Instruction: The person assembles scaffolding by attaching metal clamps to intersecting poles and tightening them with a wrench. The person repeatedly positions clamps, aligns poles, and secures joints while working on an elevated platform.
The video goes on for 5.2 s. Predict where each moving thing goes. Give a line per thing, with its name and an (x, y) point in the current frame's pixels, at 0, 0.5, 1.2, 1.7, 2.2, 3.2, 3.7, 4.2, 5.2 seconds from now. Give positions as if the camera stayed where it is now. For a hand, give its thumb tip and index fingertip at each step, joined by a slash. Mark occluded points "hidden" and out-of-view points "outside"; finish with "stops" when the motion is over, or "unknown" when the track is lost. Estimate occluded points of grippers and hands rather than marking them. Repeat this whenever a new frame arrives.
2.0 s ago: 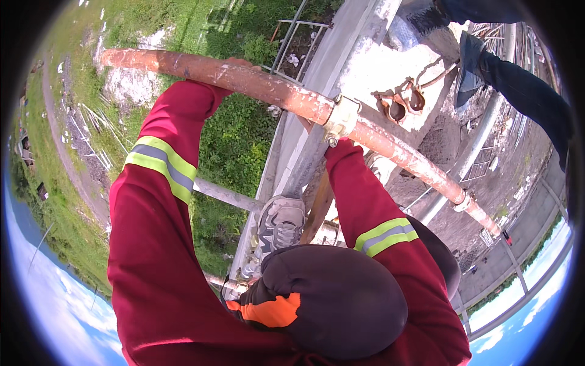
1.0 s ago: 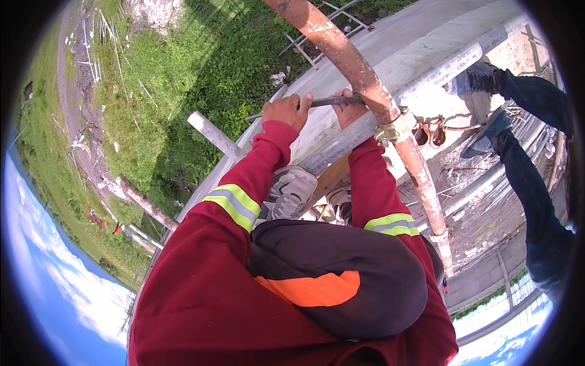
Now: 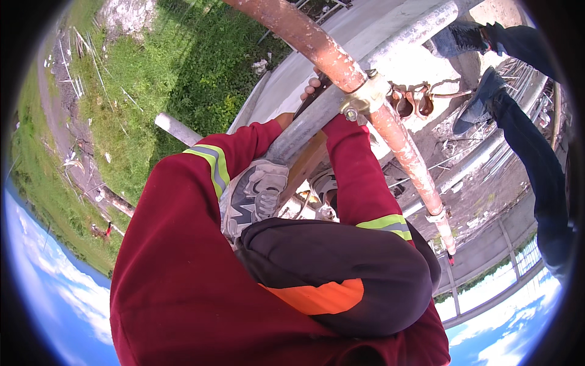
metal ratchet wrench with tapered handle: (308, 102) (315, 100) (282, 62) (279, 62) (290, 90) (313, 138) (320, 139) (349, 155) (319, 151)
left hand: (306, 134)/(308, 127) (309, 117)/(310, 115) (273, 49)/(262, 64) (270, 54)/(261, 65) (294, 94)/(284, 91) (305, 146)/(304, 132) (317, 144)/(313, 139) (350, 154)/(355, 160) (335, 158)/(326, 152)
right hand: (334, 76)/(317, 70) (338, 75)/(326, 69) (360, 75)/(335, 61) (342, 60)/(320, 56) (340, 75)/(317, 67) (431, 118)/(420, 102) (363, 123)/(386, 67) (361, 125)/(380, 65) (358, 109)/(379, 58)

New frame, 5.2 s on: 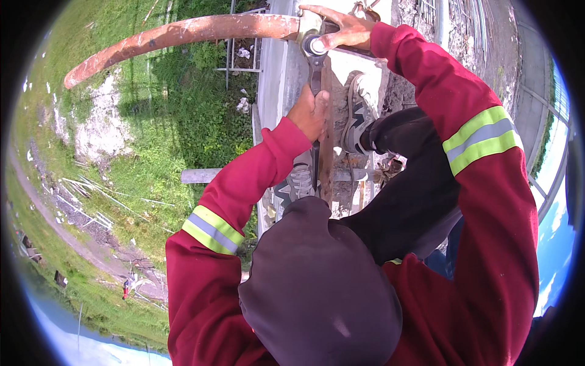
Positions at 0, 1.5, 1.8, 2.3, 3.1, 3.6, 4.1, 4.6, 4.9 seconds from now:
metal ratchet wrench with tapered handle: (315, 101) (248, 89) (232, 70) (247, 23) (232, 64) (239, 30) (304, 107) (276, 115) (258, 103)
left hand: (329, 93)/(322, 99) (188, 114)/(187, 129) (137, 77)/(148, 70) outside (102, 87)/(117, 62) outside (301, 148)/(291, 147) (213, 167)/(228, 161) (165, 163)/(172, 146)
right hand: (315, 49)/(299, 9) (320, 50)/(305, 9) (317, 60)/(304, 11) (314, 59)/(303, 15) (318, 66)/(303, 17) (318, 57)/(303, 13) (318, 56)/(303, 13) (318, 62)/(301, 12) (319, 62)/(302, 13)

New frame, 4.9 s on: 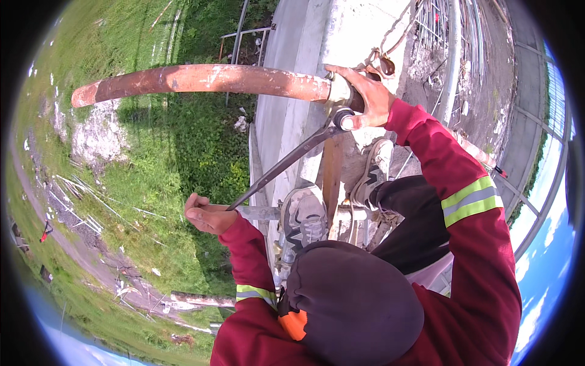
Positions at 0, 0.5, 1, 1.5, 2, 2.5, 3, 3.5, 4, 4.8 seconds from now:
metal ratchet wrench with tapered handle: (283, 165) (267, 117) (324, 170) (295, 171) (263, 103) (261, 106) (264, 76) (279, 69) (267, 92) (171, 260)
left hand: (185, 212)/(191, 193) (177, 105)/(179, 103) (306, 210)/(297, 196) (230, 216)/(238, 202) (141, 79)/(151, 76) (133, 64)/(146, 60) outside (281, 4)/(252, 5) (283, 100)/(275, 91) (198, 245)/(185, 250)
right hand: (343, 126)/(330, 68) (341, 123)/(330, 65) (347, 119)/(333, 63) (346, 123)/(334, 66) (340, 122)/(329, 69) (337, 126)/(327, 68) (330, 133)/(321, 79) (325, 122)/(317, 70) (355, 64)/(343, 52) (408, 231)/(397, 233)

